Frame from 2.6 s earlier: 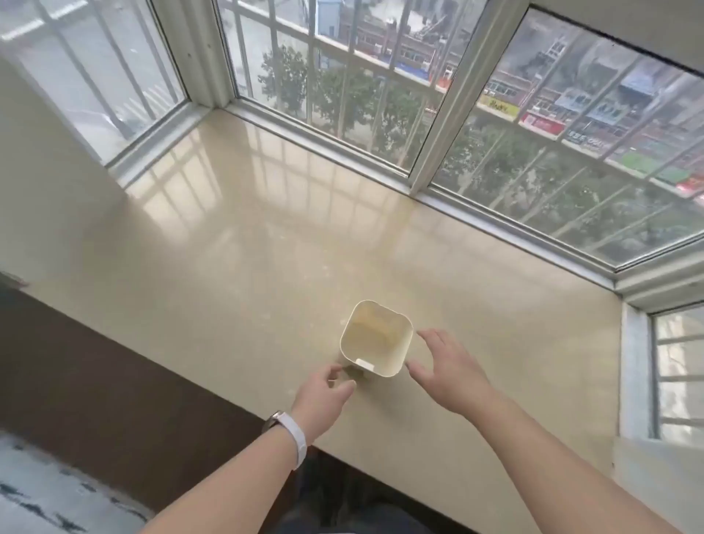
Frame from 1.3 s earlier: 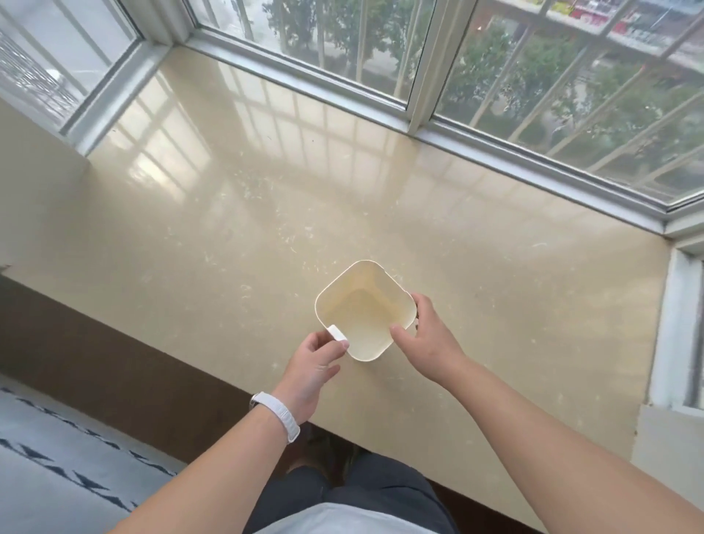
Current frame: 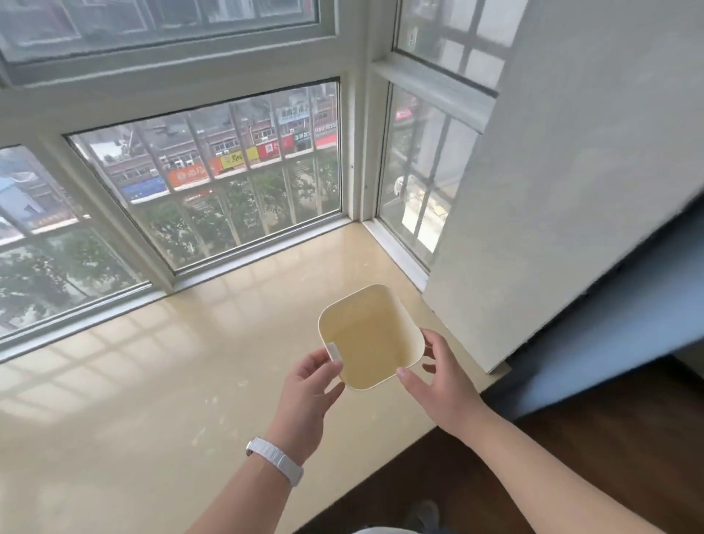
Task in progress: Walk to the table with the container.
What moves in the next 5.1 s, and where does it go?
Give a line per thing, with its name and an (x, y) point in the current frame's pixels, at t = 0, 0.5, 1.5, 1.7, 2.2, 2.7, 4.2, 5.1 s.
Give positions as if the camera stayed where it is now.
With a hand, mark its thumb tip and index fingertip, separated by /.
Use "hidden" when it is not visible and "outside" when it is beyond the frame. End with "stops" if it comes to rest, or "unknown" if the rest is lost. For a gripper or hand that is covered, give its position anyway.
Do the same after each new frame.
cream square plastic container: (371, 336) (541, 332) outside outside outside outside outside outside
left hand: (341, 369)/(344, 356) (489, 349)/(494, 343) outside outside outside outside outside outside
right hand: (397, 369)/(410, 331) (567, 373)/(581, 344) outside outside outside outside outside outside

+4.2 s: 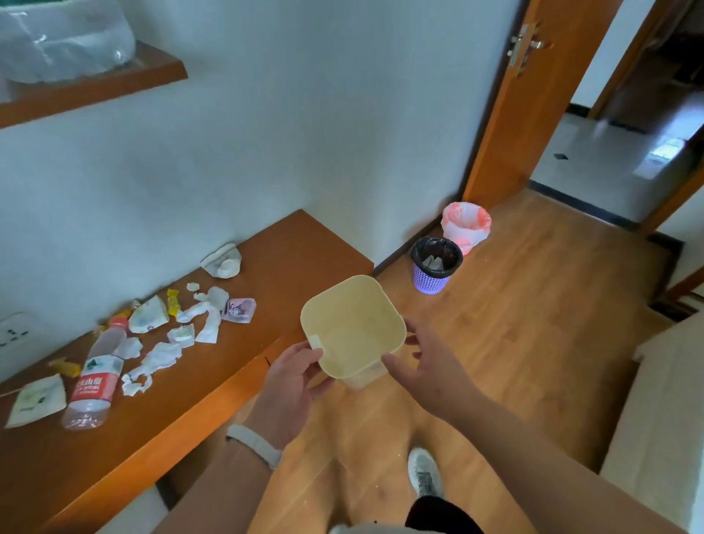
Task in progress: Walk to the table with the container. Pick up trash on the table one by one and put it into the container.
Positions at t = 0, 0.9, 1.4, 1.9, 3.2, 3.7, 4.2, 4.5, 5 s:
cream square plastic container: (353, 329) (326, 238) (268, 248) (205, 244) (168, 287) (167, 281) (168, 290) (168, 300) (165, 307)
crushed paper cup with gray print: (222, 261) (222, 261) (222, 261) (222, 261) (222, 263) (207, 244) (173, 269) (173, 288) (180, 323)
left hand: (319, 353)/(326, 345) (309, 267)/(310, 260) (257, 280)/(257, 276) (195, 276)/(198, 274) (165, 309)/(163, 309) (162, 305)/(162, 303) (166, 306)/(164, 310) (166, 315)/(162, 322) (161, 326)/(158, 334)
right hand: (382, 357)/(391, 319) (360, 239)/(349, 219) (298, 243)/(288, 224) (239, 233)/(225, 217) (236, 267)/(219, 266) (210, 238)/(202, 242) (181, 254)/(174, 263) (190, 276)/(184, 280) (224, 284)/(212, 283)

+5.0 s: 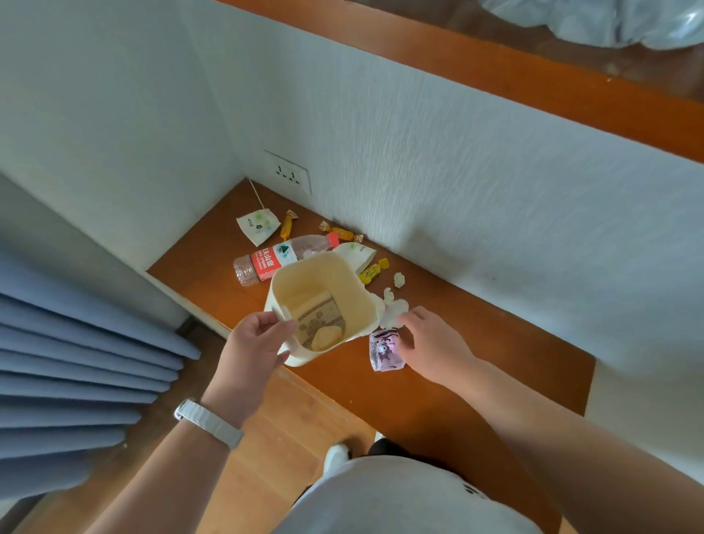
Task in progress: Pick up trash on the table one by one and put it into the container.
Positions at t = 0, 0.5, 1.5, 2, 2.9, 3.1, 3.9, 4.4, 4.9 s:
cream square plastic container: (322, 305) (319, 304) (320, 326) (314, 318) (302, 305) (300, 307) (296, 309) (296, 296) (303, 305)
crushed paper cup with gray print: (319, 324) (316, 318) (317, 345) (308, 336) (297, 318) (294, 321) (287, 331) (287, 316) (296, 320)
pink-purple printed wrapper: (386, 350) (380, 363) (382, 319) (331, 314) (317, 303) (316, 304) (315, 296) (305, 289) (310, 299)
flat white tissue piece: (394, 313) (394, 313) hidden hidden (390, 325) (398, 321) (326, 327) (320, 316) (327, 323)
left hand: (293, 319)/(289, 317) (291, 320)/(285, 315) (295, 340)/(288, 335) (291, 330)/(282, 328) (275, 323)/(268, 317) (272, 324)/(265, 318) (272, 322)/(264, 319) (269, 307)/(258, 306) (280, 320)/(271, 316)
right hand: (397, 335)/(396, 317) (387, 354)/(390, 332) (401, 301)/(398, 302) (367, 297)/(372, 288) (398, 324)/(396, 320) (403, 321)/(401, 317) (339, 324)/(335, 311) (393, 315)/(390, 296) (393, 309)/(388, 301)

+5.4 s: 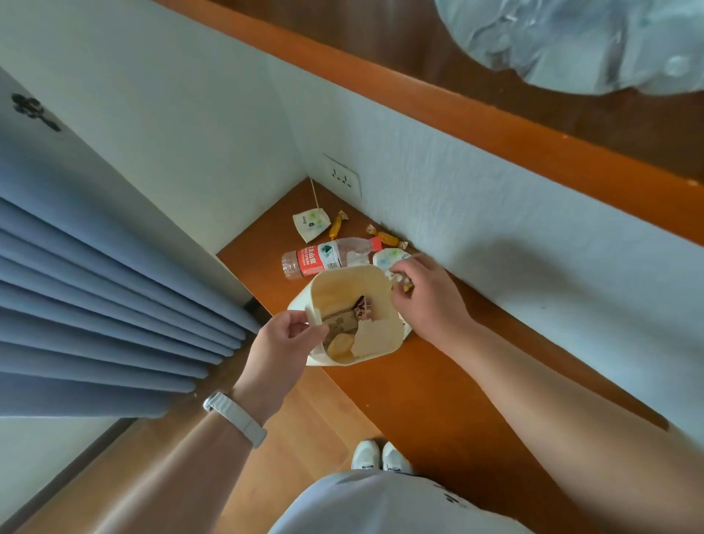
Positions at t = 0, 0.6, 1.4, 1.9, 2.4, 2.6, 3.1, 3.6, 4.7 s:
cream square plastic container: (352, 315) (360, 327) (325, 331) (334, 330) (316, 339) (317, 336) (309, 330) (312, 325) (305, 323)
crushed paper cup with gray print: (340, 331) (353, 347) (317, 350) (323, 349) (311, 361) (305, 358) hidden hidden hidden
pink-purple printed wrapper: (362, 308) (375, 318) (333, 323) (340, 322) (326, 329) (319, 334) (298, 348) (299, 338) (294, 329)
flat white tissue piece: (376, 337) (387, 344) (346, 347) (353, 348) (341, 354) (332, 354) (319, 353) (320, 347) hidden
small round white paper scrap: hidden hidden (429, 304) (377, 281) hidden hidden hidden hidden hidden
long white tissue strip: (393, 323) (393, 323) (393, 323) (393, 323) (393, 323) (393, 323) (387, 332) (384, 320) (318, 338)
left hand: (326, 322)/(320, 318) (334, 333)/(328, 333) (299, 345)/(295, 343) (305, 342)/(300, 341) (292, 349)/(287, 349) (289, 349)/(284, 350) (281, 345)/(276, 344) (281, 336)/(278, 334) (276, 330)/(272, 328)
right hand: (396, 284)/(394, 269) (378, 294)/(377, 274) (433, 307)/(432, 304) (370, 289)/(371, 276) (329, 310)/(328, 296) (337, 302)/(339, 286) (393, 339)/(391, 323) (403, 328)/(401, 329) (372, 304)/(373, 293)

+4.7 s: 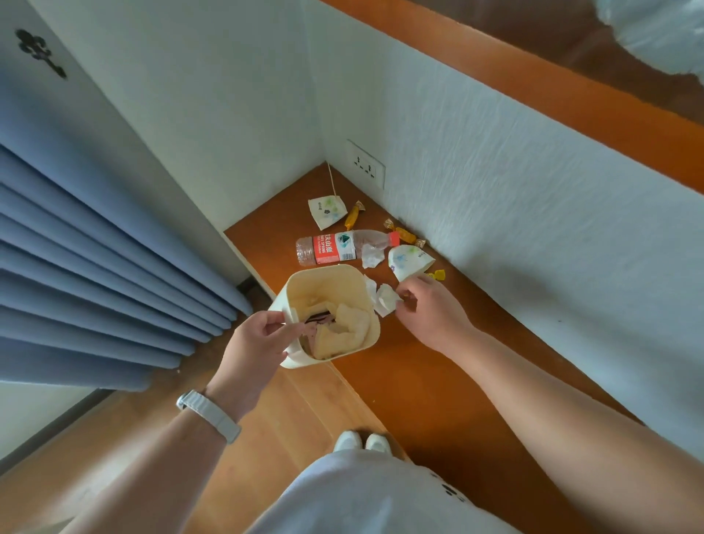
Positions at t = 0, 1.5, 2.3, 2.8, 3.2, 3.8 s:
cream square plastic container: (329, 315) (318, 318) (309, 331) (288, 326) (306, 328) (356, 333)
pink-purple printed wrapper: (318, 319) (304, 324) (293, 338) (272, 335) (290, 338) (341, 339)
long white tissue strip: (345, 331) (327, 340) (312, 361) (295, 349) (316, 352) (365, 365)
bright yellow candy wrapper: (436, 275) (374, 299) (303, 342) (291, 322) (315, 326) (370, 344)
small crumpled white tissue: (386, 299) (386, 299) (386, 299) (382, 301) (385, 314) (390, 298)
left hand: (300, 319)/(294, 317) (287, 320)/(281, 314) (280, 340)/(276, 335) (259, 338)/(255, 335) (275, 341)/(269, 337) (329, 339)/(321, 333)
right hand: (396, 301)/(397, 290) (373, 304)/(386, 291) (384, 319)/(390, 306) (378, 311)/(382, 292) (393, 314)/(387, 305) (396, 303)/(393, 286)

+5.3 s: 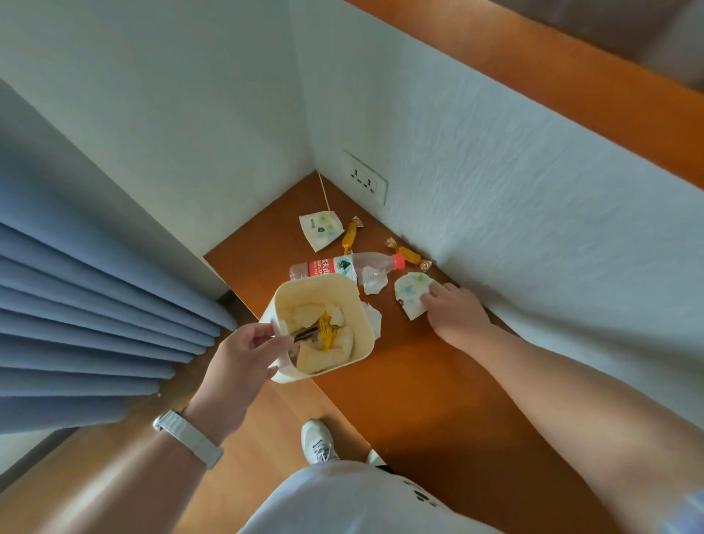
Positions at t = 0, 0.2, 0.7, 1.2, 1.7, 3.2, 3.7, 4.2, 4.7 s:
cream square plastic container: (320, 327) (324, 319) (312, 298) (286, 292) (258, 293) (254, 309) (231, 332) (238, 322) (238, 315)
pink-purple printed wrapper: (305, 333) (310, 324) (295, 302) (268, 297) (245, 299) hidden hidden hidden hidden
long white tissue strip: (328, 353) (332, 346) (316, 327) (290, 321) hidden hidden hidden hidden hidden
bright yellow candy wrapper: (326, 329) (329, 323) (317, 302) (291, 297) (263, 285) (259, 295) hidden hidden hidden
small crumpled white tissue: (333, 315) (338, 308) (325, 288) hidden hidden hidden hidden hidden hidden
flattened paper cup with green print: (414, 293) (419, 297) (407, 302) (309, 265) (286, 299) (256, 326) (241, 349) (242, 346) (239, 342)
large crumpled white tissue: (373, 319) (373, 319) (373, 319) (373, 319) hidden (325, 278) (253, 317) (237, 324) (237, 318)
left hand: (290, 336)/(286, 330) (295, 329)/(291, 323) (277, 305)/(276, 300) (250, 298)/(250, 292) (230, 295)/(225, 293) (223, 322)/(219, 317) (207, 347)/(205, 342) (207, 338)/(205, 335) (206, 333)/(204, 330)
right hand: (437, 305)/(429, 306) (439, 315)/(429, 311) (414, 302)/(421, 304) (337, 268)/(341, 269) (309, 305)/(303, 294) (331, 301)/(326, 291) (245, 318)/(248, 313) (305, 303)/(305, 284) (328, 310)/(321, 293)

